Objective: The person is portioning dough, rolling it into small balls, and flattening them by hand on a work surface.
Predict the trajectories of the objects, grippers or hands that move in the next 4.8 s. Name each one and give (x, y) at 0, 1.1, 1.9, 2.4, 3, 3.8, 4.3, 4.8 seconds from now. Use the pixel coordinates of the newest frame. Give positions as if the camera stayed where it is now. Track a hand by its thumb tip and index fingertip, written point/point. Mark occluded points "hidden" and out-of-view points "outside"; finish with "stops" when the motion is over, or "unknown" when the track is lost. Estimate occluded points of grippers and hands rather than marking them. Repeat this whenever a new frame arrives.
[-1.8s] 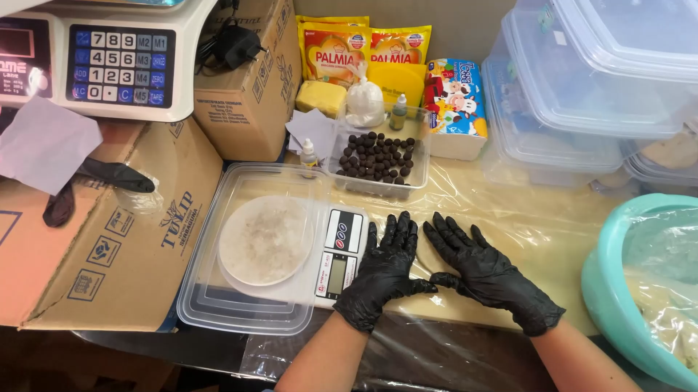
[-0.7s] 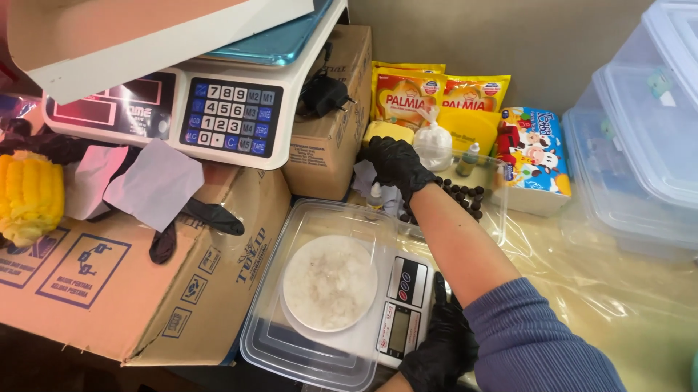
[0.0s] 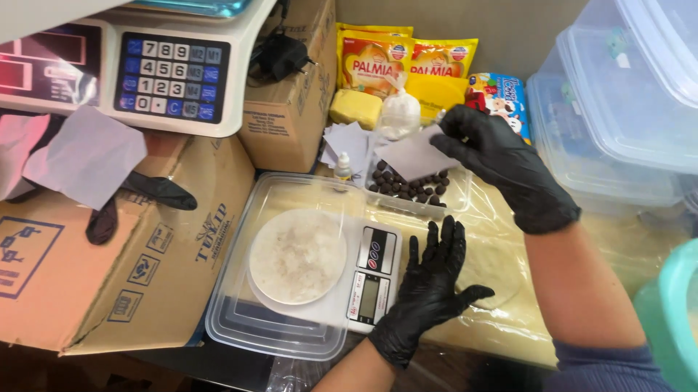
pale dough piece: (489, 272) (489, 272) (489, 272) (489, 272) (489, 272) (471, 285) (474, 284) (477, 284)
white paper square: (414, 155) (459, 248) (444, 249) (441, 250) (450, 236) (398, 245) stops
left hand: (489, 292)/(460, 229) (456, 239)/(449, 253) (432, 252)/(431, 243) (419, 242)/(430, 241) (450, 230)/(446, 213) (465, 266)/(469, 241) (467, 261)/(463, 232) (480, 256)/(475, 247)
right hand: (433, 139)/(446, 140) (464, 174)/(464, 161) (381, 189)/(383, 175) (377, 176)/(387, 174) (487, 253)/(484, 235) (479, 283)/(475, 268) (475, 282)/(480, 266) (474, 279)/(478, 267)

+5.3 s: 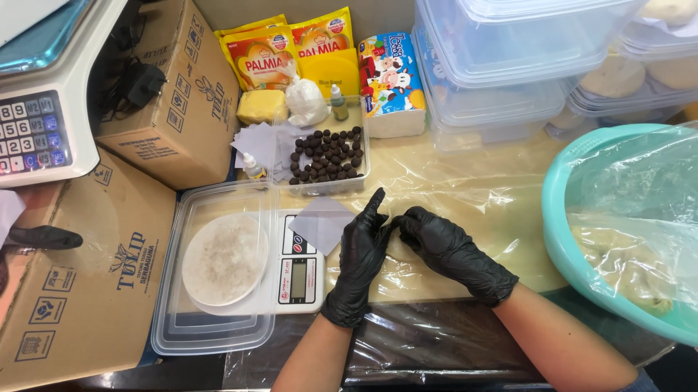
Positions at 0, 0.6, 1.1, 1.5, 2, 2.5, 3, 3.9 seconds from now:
pale dough piece: (397, 241) (415, 242) (415, 242) (414, 244) (414, 243) (413, 247) (410, 245) (408, 243)
left hand: (391, 223)/(384, 189) (411, 231)/(405, 206) (408, 227)/(401, 206) (407, 229)/(406, 207) (406, 226)/(410, 211) (410, 227)/(409, 214) (407, 222)/(412, 214) (403, 219)/(402, 200)
right hand: (397, 239)/(399, 227) (414, 209)/(407, 191) (407, 222)/(406, 211) (405, 230)/(403, 218) (422, 234)/(418, 222) (413, 237)/(410, 227) (427, 239)/(420, 227) (404, 225)/(403, 209)

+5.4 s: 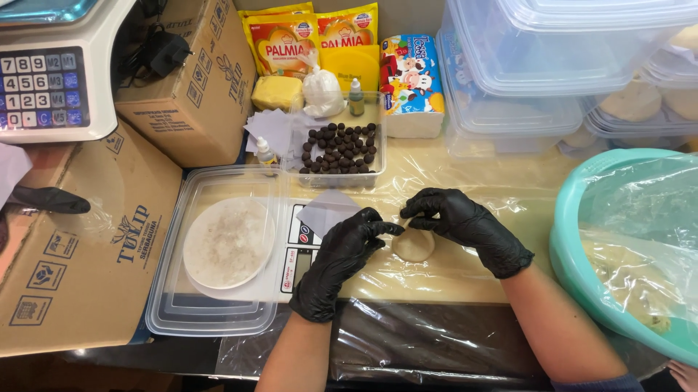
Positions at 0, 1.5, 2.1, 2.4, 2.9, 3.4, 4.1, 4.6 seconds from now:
left hand: (389, 236)/(394, 229) (414, 220)/(413, 189) (414, 219)/(405, 189) (418, 216)/(416, 193) (419, 218)/(416, 195) (417, 219)/(423, 210) (419, 233)/(424, 211) (421, 239)/(426, 223)
right hand: (405, 224)/(401, 217) (406, 218)/(408, 203) (422, 186)/(416, 195) (422, 186)/(413, 194) (414, 195)/(414, 194) (431, 228)/(421, 223) (424, 234)/(420, 220) (421, 227)/(420, 202)

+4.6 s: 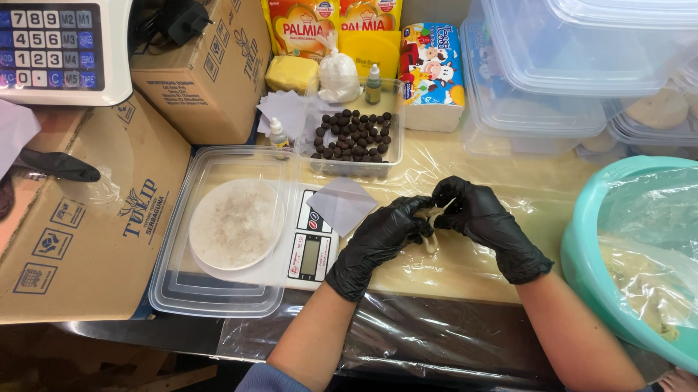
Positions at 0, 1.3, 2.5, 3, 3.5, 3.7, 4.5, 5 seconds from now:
pale dough piece: (430, 232) (421, 220) (422, 217) (421, 216) (426, 219) (425, 218) (421, 221) (421, 225)
left hand: (433, 233)/(438, 218) (420, 219)/(429, 210) (428, 217)/(427, 193) (422, 207)/(421, 187) (426, 211)/(423, 207) (428, 207)/(424, 205) (409, 216)/(408, 201) (408, 214)/(404, 199)
right hand: (431, 222)/(431, 197) (424, 225)/(425, 204) (428, 221)/(425, 212) (422, 230)/(418, 211) (418, 234)/(414, 205) (417, 228)/(414, 207) (418, 228)/(408, 209) (435, 224)/(419, 214)

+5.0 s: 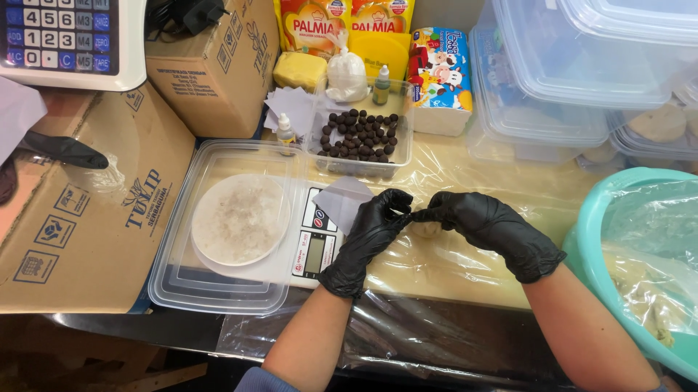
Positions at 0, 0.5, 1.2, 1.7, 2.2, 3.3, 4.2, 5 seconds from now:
left hand: (414, 214)/(411, 200) (409, 205)/(407, 190) (410, 208)/(407, 192) (407, 205)/(403, 190) (409, 213)/(408, 193) (410, 217)/(407, 190) (408, 209)/(405, 184) (408, 217)/(410, 200)
right hand: (441, 226)/(425, 216) (437, 228)/(418, 216) (431, 222)/(422, 207) (414, 230)/(411, 202) (420, 225)/(414, 214) (416, 222)/(415, 212) (429, 255)/(415, 219) (425, 250)/(427, 216)

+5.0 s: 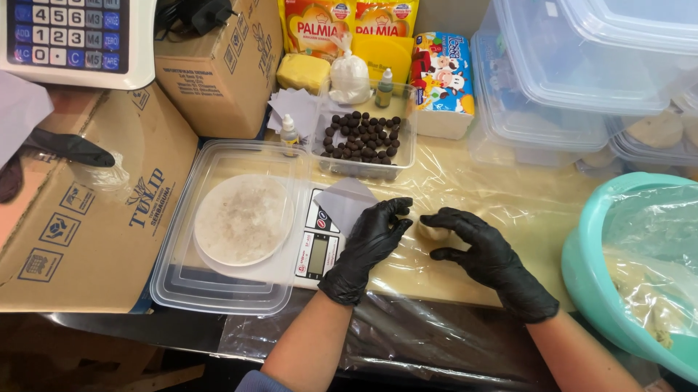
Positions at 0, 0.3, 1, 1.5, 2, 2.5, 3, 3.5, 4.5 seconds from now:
left hand: (410, 220)/(412, 204) (411, 223)/(416, 214) (402, 209)/(401, 189) (412, 216)/(411, 196) (413, 211)/(413, 189) (413, 211)/(411, 188) (412, 209)/(410, 187) (438, 218)/(430, 200) (493, 295)/(493, 287)
right hand: (426, 253)/(429, 220) (414, 238)/(417, 205) (410, 240)/(410, 229) (415, 247)/(418, 233) (420, 241)/(427, 210) (414, 240)/(423, 210) (411, 240)/(412, 227) (449, 204)/(448, 183) (421, 204)/(427, 168)

